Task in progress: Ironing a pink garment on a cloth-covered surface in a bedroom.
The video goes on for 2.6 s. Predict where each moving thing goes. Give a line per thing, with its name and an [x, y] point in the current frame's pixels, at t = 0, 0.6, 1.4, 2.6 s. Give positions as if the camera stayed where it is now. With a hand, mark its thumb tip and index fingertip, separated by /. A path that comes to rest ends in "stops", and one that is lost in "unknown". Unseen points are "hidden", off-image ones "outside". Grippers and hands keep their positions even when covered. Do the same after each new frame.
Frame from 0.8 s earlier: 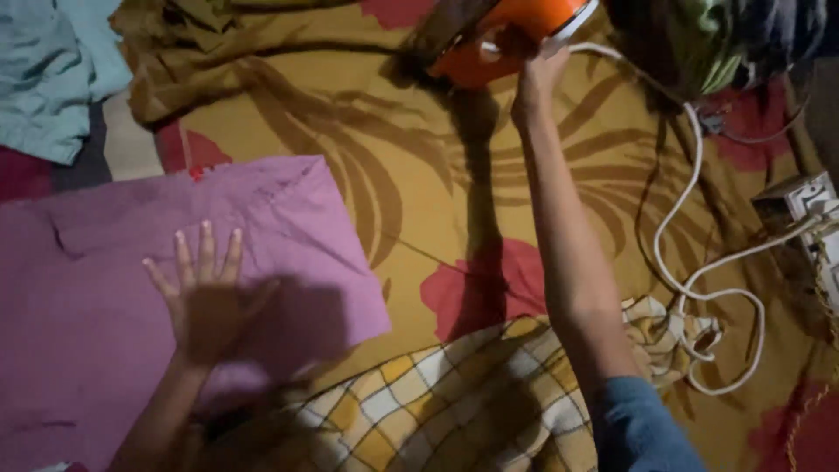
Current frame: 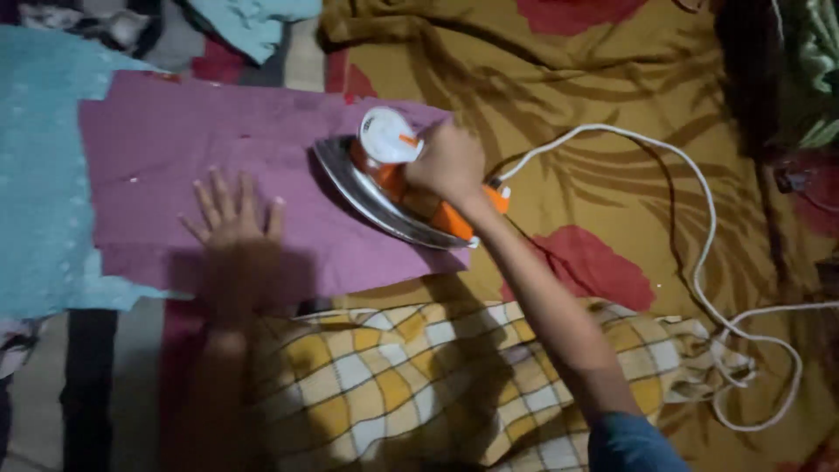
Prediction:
orange and white clothes iron: [404, 184] [384, 183] [292, 209] [245, 200]
left hand: [276, 206]/[242, 175] [294, 225]/[254, 181] [205, 221]/[180, 192] [247, 265]/[149, 208]
right hand: [409, 162]/[424, 152] [373, 169]/[399, 154] [263, 201]/[286, 183] [229, 184]/[243, 173]

